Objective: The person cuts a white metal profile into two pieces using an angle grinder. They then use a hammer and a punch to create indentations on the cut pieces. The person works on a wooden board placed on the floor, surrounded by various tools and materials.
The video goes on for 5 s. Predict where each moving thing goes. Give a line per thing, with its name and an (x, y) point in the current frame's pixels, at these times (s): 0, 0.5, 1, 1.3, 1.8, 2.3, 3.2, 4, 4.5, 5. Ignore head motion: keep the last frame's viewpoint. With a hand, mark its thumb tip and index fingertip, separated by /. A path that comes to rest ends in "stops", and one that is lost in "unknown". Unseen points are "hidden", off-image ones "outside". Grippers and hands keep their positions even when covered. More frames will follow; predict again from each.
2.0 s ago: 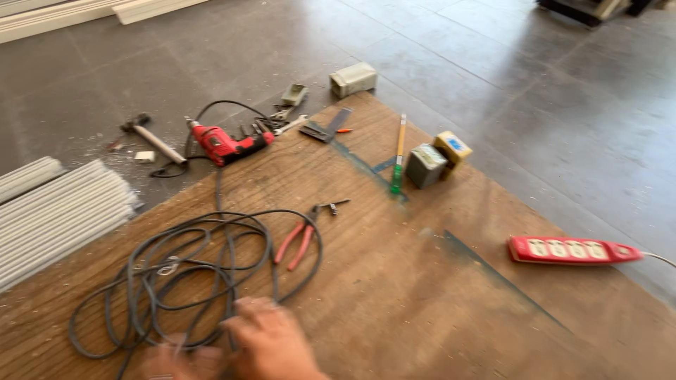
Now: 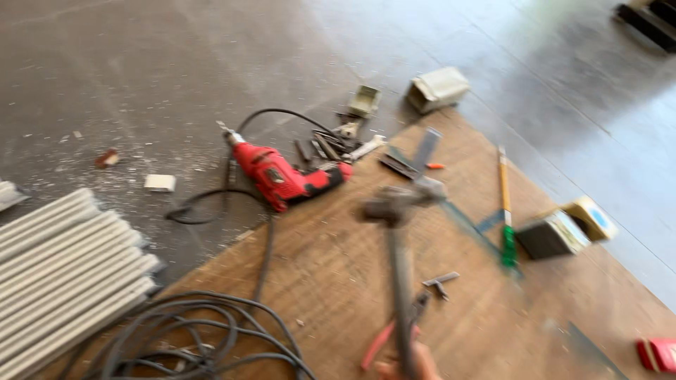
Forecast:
metal-handled hammer: (399, 269) (533, 357) stops
green-handled screwdriver: (506, 211) (506, 211) (527, 270) (490, 354) hidden hidden hidden hidden hidden hidden
coiled black power cord: (185, 340) (185, 340) (185, 340) (172, 377) (217, 313) stops
right hand: (390, 327)/(399, 318) (523, 358)/(534, 369) (515, 328)/(528, 310) outside outside outside outside outside unknown

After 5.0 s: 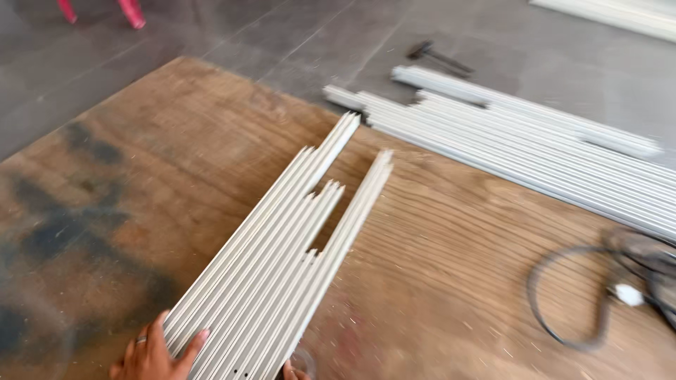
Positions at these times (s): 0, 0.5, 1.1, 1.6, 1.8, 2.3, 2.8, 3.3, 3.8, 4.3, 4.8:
bundle of long white profiles: (264, 290) (358, 366) outside outside stops
left hand: (199, 326)/(158, 307) outside/(246, 364) outside outside outside outside outside outside outside outside outside
right hand: (262, 359)/(283, 327) outside outside unknown

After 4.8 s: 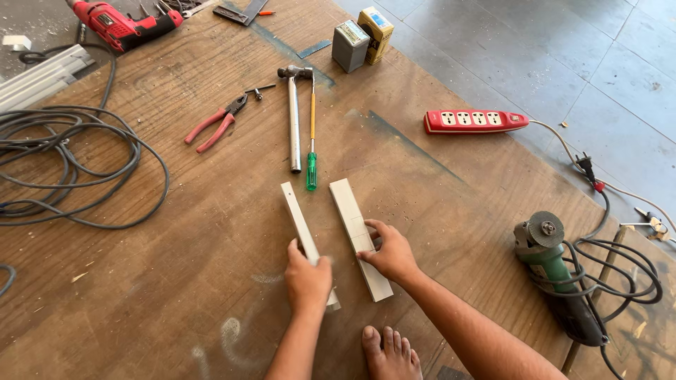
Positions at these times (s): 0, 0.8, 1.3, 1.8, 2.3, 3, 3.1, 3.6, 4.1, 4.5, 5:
short white metal profile: (308, 245) (310, 264) (305, 260) (303, 259) (306, 255) (313, 250) (312, 250) (302, 262) (304, 262) stops
short white metal profile: (360, 240) (329, 258) (327, 253) (325, 252) (326, 249) (327, 246) (326, 247) (323, 259) (324, 258) (328, 255) (329, 256)
left hand: (319, 257)/(293, 239) (348, 330)/(332, 274) (343, 323)/(330, 276) (338, 323)/(324, 281) (338, 318)/(327, 279) (333, 317)/(335, 288) (331, 317)/(334, 287) (331, 323)/(315, 295) (338, 321)/(330, 299) (336, 316)/(332, 296) (346, 321)/(334, 298)
right hand: (360, 255)/(367, 221) (350, 281)/(342, 255) (345, 285)/(339, 255) (336, 290)/(332, 266) (341, 299)/(333, 267) (336, 296)/(342, 264) (338, 298)/(342, 265) (339, 303)/(344, 269) (339, 300)/(342, 266) (344, 299)/(345, 264) (348, 298)/(348, 264)

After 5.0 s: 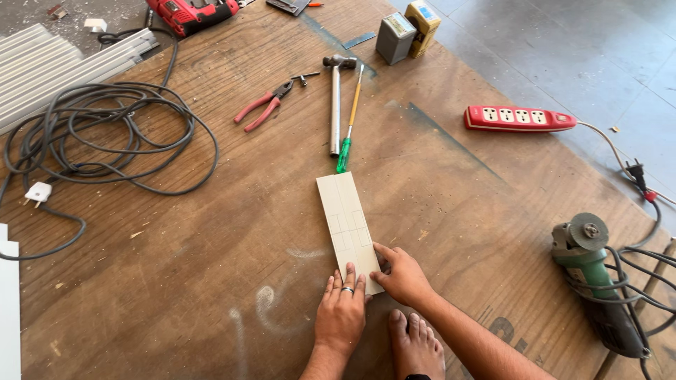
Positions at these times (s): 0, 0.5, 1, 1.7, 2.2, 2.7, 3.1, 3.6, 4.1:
short white metal profile: (339, 234) (348, 247) (351, 242) (359, 221) (338, 227) (328, 215) (330, 215) (320, 175) (320, 175)
short white metal profile: (358, 232) (367, 243) (364, 240) (368, 225) (342, 220) (335, 209) (338, 210) (331, 175) (331, 175)
green angle grinder: (593, 282) (593, 282) (593, 282) (593, 282) (593, 282) (593, 282) (587, 265) (489, 251) (316, 214)
left hand: (369, 297)/(359, 274) (366, 278)/(335, 262) (364, 269)/(351, 259) (350, 259)/(332, 234) (319, 221)/(331, 205) (322, 225)/(336, 197) (335, 260)/(347, 236) (469, 263)/(443, 232) (312, 196)/(296, 182)
right hand: (373, 275)/(375, 244) (383, 288)/(386, 267) (367, 285)/(376, 269) (404, 270)/(402, 256) (376, 252)/(380, 216) (381, 237)/(396, 207) (576, 277)/(622, 256) (478, 266)/(498, 232) (521, 304)/(524, 305)

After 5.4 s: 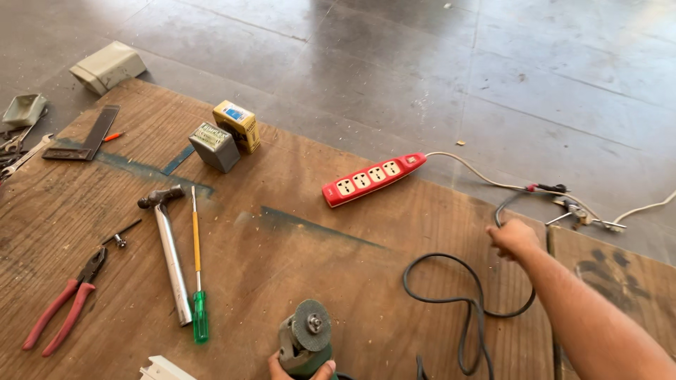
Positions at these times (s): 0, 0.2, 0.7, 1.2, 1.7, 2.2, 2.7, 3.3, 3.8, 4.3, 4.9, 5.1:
green angle grinder: (314, 359) (318, 365) (325, 376) (311, 369) (310, 370) (312, 368) (308, 369) (306, 367) (305, 370) (305, 370) outside outside
left hand: (328, 357)/(291, 340) (333, 362)/(295, 342) (332, 370)/(298, 347) (317, 363)/(290, 346) (319, 364)/(289, 348) (319, 367)/(289, 349) (315, 363)/(286, 349) (314, 364)/(286, 349) (312, 367)/(284, 352) (313, 368)/(285, 352) outside/(311, 371) outside/(307, 378)
right hand: (487, 219)/(497, 227) (500, 218)/(491, 208) (390, 300)/(378, 272) (352, 213)/(345, 204) (352, 173)/(348, 175) (345, 178)/(330, 157) (338, 178)/(356, 172) (344, 171)/(359, 167) (347, 178)/(352, 179) (345, 189)/(331, 164) outside outside

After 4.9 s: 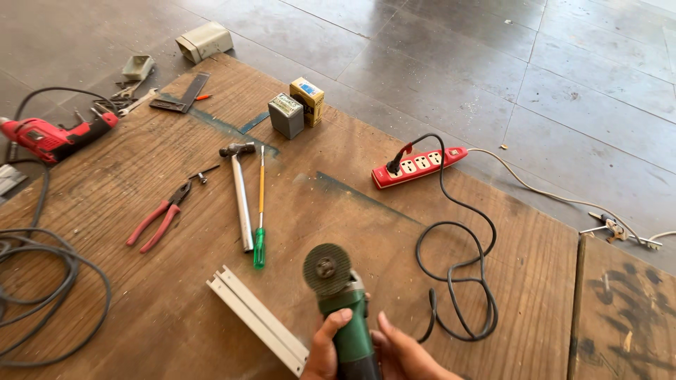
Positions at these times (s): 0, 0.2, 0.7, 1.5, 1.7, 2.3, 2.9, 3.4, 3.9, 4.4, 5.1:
green angle grinder: (345, 320) (363, 320) (379, 325) (370, 329) (366, 326) (352, 300) (354, 292) (351, 294) (349, 287) (365, 304) (366, 302)
left hand: (343, 311)/(356, 295) (370, 326)/(354, 296) outside/(355, 320) outside/(347, 327) outside/(344, 327) (373, 344)/(346, 304) (371, 330)/(345, 292) (371, 331)/(344, 296) (367, 321)/(343, 291) (387, 354)/(357, 305) (388, 350)/(360, 302)
right hand: (380, 311)/(346, 339) (389, 305)/(357, 333) (409, 306)/(356, 317) (399, 303)/(351, 330) (396, 300)/(352, 319) (397, 242)/(394, 247) (400, 153)/(407, 152) (400, 159)/(406, 159) (394, 190)/(401, 190) (389, 285)/(365, 301) (391, 285)/(363, 305)

